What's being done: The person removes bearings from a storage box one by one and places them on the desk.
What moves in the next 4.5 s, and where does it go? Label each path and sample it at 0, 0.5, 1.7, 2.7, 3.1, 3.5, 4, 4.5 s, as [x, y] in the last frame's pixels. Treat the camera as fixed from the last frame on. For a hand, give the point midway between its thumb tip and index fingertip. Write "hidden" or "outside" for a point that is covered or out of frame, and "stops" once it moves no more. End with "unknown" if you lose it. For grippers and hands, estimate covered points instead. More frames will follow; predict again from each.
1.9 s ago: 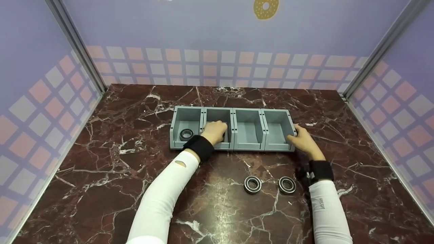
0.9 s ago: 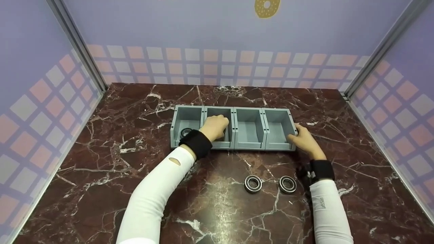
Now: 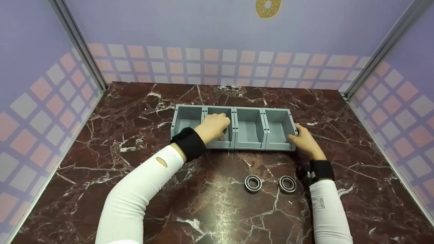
black and silver ball bearing: [224, 131] [224, 136] [223, 160] [221, 176] [221, 180] [221, 183] stops
left hand: [221, 130] [221, 136] [221, 158] [217, 175] [217, 178] [217, 181] stops

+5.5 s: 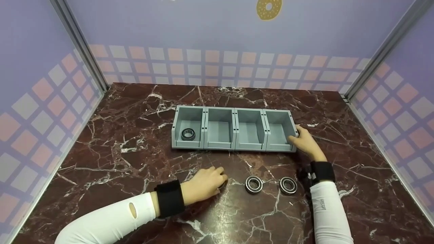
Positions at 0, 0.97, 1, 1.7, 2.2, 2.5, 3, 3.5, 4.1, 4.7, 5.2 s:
left hand: [218, 184] [217, 176] [217, 175] [213, 163] [209, 150] [204, 143] [199, 134] [197, 129] [194, 127] [194, 131] [192, 133]

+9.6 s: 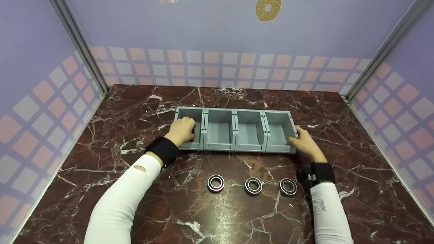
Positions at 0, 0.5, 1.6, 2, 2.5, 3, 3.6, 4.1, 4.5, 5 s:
black ball bearing: [193, 131] [192, 129] [191, 131] [189, 135] [188, 140] [186, 147] [185, 154] [186, 162] [184, 169] [184, 177]
left hand: [192, 129] [192, 127] [192, 130] [189, 134] [190, 140] [187, 146] [187, 154] [186, 163] [186, 170] [185, 177]

